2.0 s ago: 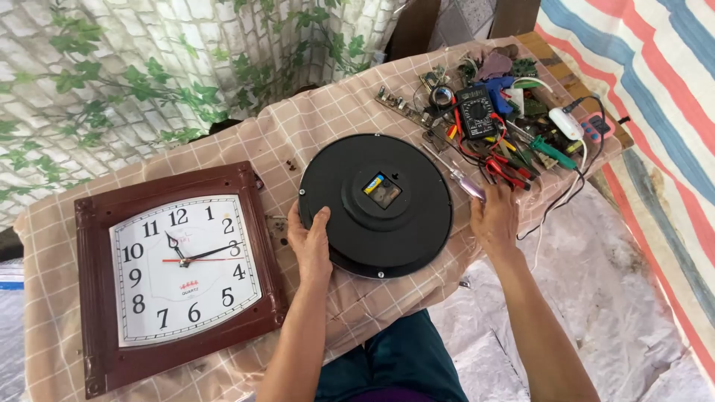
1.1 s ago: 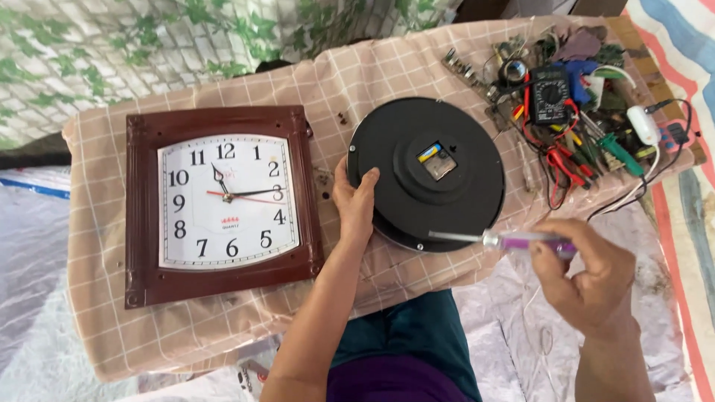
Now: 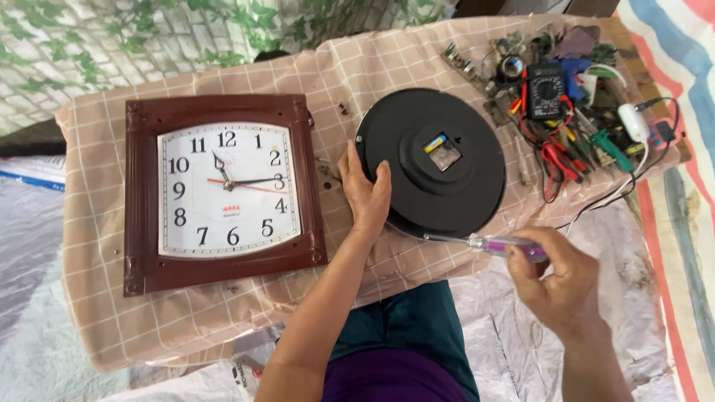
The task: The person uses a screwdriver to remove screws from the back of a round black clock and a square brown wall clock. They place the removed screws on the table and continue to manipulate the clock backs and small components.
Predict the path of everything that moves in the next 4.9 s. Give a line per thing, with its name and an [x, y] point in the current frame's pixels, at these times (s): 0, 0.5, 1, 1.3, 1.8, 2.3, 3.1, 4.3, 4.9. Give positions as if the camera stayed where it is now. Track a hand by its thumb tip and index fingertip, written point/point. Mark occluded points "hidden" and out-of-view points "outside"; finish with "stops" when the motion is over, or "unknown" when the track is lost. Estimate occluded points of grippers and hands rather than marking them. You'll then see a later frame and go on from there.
purple-handled screwdriver: [494, 245] [492, 257] [487, 268] [492, 275] [526, 274] [508, 268] [507, 273] [315, 175] [327, 169]
left hand: [382, 161]/[348, 143] [388, 165]/[367, 143] [392, 168]/[366, 146] [390, 170]/[371, 145] [394, 242]/[396, 213] [337, 249]/[326, 214] [316, 244]/[309, 217] [295, 253]/[294, 229] [303, 257]/[292, 230]
right hand: [512, 252]/[514, 238] [492, 267]/[498, 254] [471, 281]/[489, 254] [482, 290]/[497, 264] [533, 286]/[534, 269] [517, 277]/[517, 264] [521, 282]/[519, 268] [320, 185]/[323, 182] [321, 184]/[327, 183]

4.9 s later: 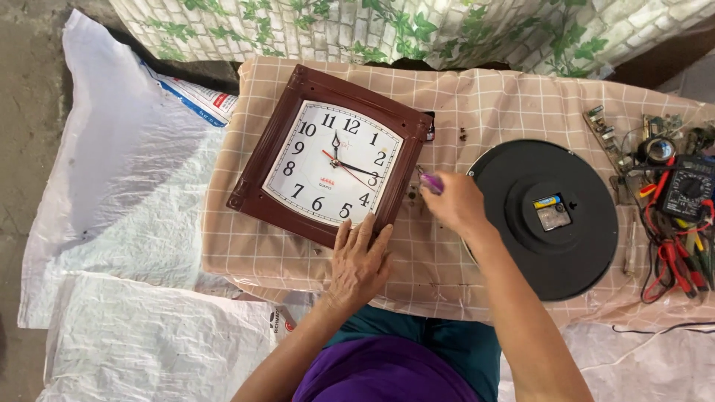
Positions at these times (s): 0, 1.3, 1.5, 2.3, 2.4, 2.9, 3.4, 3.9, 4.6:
purple-handled screwdriver: [431, 183] [520, 263] [536, 273] [577, 304] [564, 303] [530, 306] [494, 291] [430, 249] [443, 245]
small metal screw: hidden [486, 260] [501, 267] [540, 286] [530, 283] [505, 289] [470, 282] hidden hidden
left hand: [388, 252]/[391, 227] [492, 259]/[492, 256] [508, 266]/[507, 263] [543, 286]/[539, 278] [530, 283]/[526, 278] [501, 288]/[500, 287] [285, 206]/[263, 190] [314, 247]/[310, 246] [337, 264]/[345, 252]
right hand: [422, 195]/[427, 195] [482, 265]/[482, 256] [496, 270]/[496, 261] [537, 289]/[541, 280] [532, 289]/[535, 280] [505, 294]/[505, 285] [470, 285]/[470, 289] [423, 251]/[429, 247] [423, 246]/[426, 235]

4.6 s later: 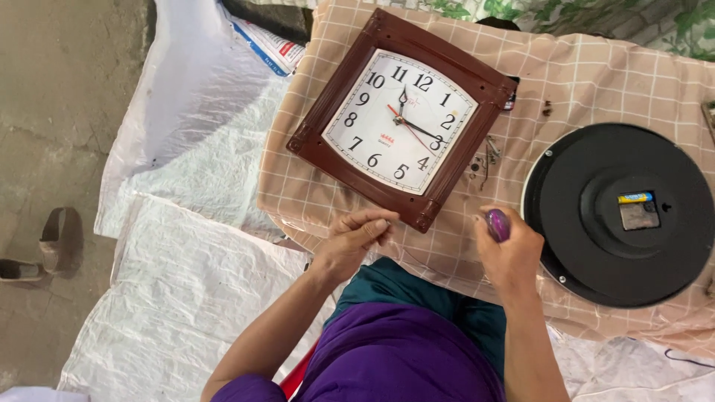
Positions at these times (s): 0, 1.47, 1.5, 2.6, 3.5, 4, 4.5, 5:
purple-handled screwdriver: [497, 226] [615, 340] [614, 339] [700, 353] [521, 261] [521, 267] [517, 245] [525, 169]
square brown wall clock: [399, 121] [399, 121] [399, 121] [399, 121] [399, 124] [398, 123] [295, 53] [291, 90]
left hand: [384, 223]/[394, 213] [567, 308]/[573, 296] [570, 308]/[574, 299] [513, 281]/[519, 277] [343, 117]/[327, 100] [338, 127]/[337, 91] [233, 107]/[215, 70] [233, 135]/[214, 104]
right hand: [475, 223]/[480, 212] [580, 311]/[582, 313] [579, 311]/[581, 313] [675, 323]/[677, 321] [495, 256]/[497, 259] [496, 261]/[493, 263] [493, 248]/[495, 245] [508, 177]/[514, 189]

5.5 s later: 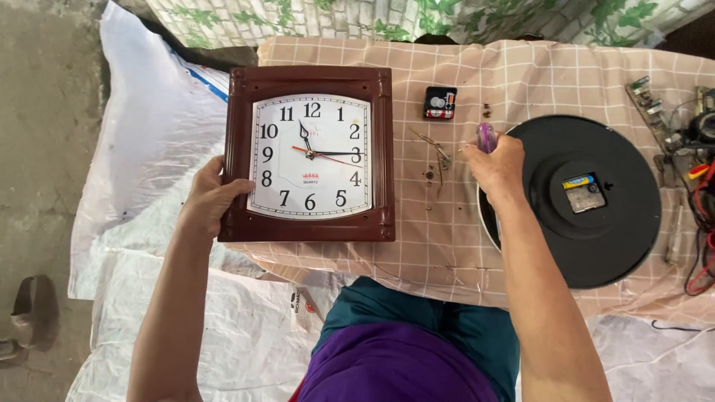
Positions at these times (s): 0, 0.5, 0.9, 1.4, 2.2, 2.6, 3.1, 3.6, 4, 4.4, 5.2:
purple-handled screwdriver: [486, 140] [532, 189] [600, 280] [625, 341] [662, 389] [698, 386] [628, 317] outside outside outside outside
left hand: [258, 185]/[243, 162] [269, 180]/[258, 160] [264, 181]/[256, 164] [329, 180]/[325, 162] [436, 176]/[436, 187] [438, 155]/[442, 161] [530, 254]/[547, 245] [566, 256]/[581, 246] [677, 250]/[707, 236] [632, 249]/[661, 216] [593, 139]/[598, 127]
right hand: [471, 152]/[472, 155] [498, 183]/[500, 183] [573, 260]/[572, 247] [598, 313]/[599, 307] [636, 357]/[638, 354] [690, 371]/[699, 357] [617, 304]/[633, 304] [705, 305]/outside outside outside outside

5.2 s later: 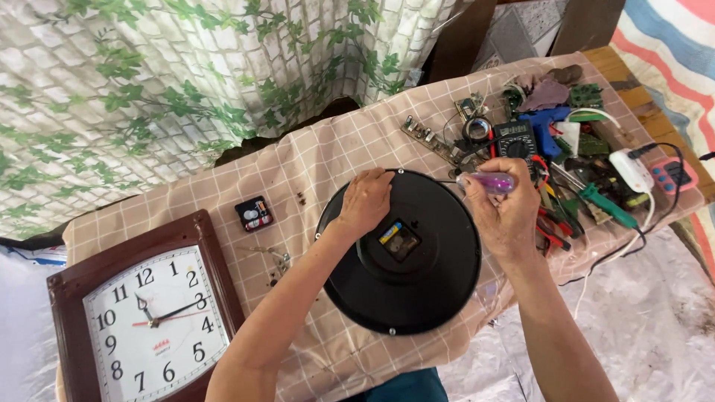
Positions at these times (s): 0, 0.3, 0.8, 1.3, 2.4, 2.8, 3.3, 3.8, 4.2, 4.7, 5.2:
purple-handled screwdriver: [480, 182] [445, 160] [436, 153] [433, 144] [417, 133] [422, 130] [426, 135] stops
left hand: [391, 186]/[392, 173] [392, 171]/[401, 161] [407, 171]/[415, 163] [401, 151]/[403, 118] [434, 132]/[414, 125] [433, 139]/[433, 119] [445, 138]/[438, 118] [446, 148]/[441, 125] [438, 147]/[436, 140] [439, 142]/[429, 135] [436, 146]/[439, 130]
right hand: [468, 176]/[486, 167] [425, 159]/[441, 151] [420, 152]/[435, 143] [416, 145]/[429, 137] [416, 141]/[422, 136] [415, 146]/[415, 143] [429, 145]/[432, 141] [423, 154]/[423, 151] [427, 161]/[416, 153] [428, 153]/[428, 153] [423, 155]/[424, 155]

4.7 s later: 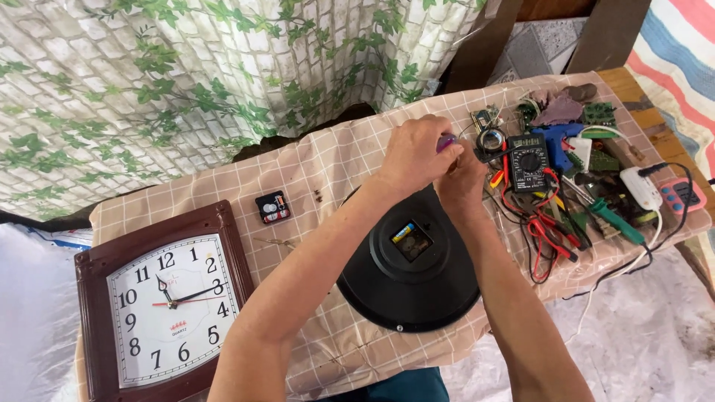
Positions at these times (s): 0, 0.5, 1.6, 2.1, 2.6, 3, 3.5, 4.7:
purple-handled screwdriver: [446, 143] [444, 142] [443, 139] [445, 138] [444, 136] [435, 135] [433, 131] [442, 132]
left hand: [459, 147]/[449, 141] [454, 151]/[459, 137] [460, 143]/[459, 133] [459, 144]/[467, 130] [451, 146]/[455, 126] [455, 143]/[447, 120] [457, 137]/[434, 123] [452, 136]/[458, 118]
right hand: [446, 159]/[446, 158] [441, 160]/[442, 160] [441, 158]/[442, 161] [433, 162]/[444, 153] [444, 157]/[445, 151] [438, 146]/[437, 147] [430, 145]/[435, 147] [444, 153]/[444, 153]

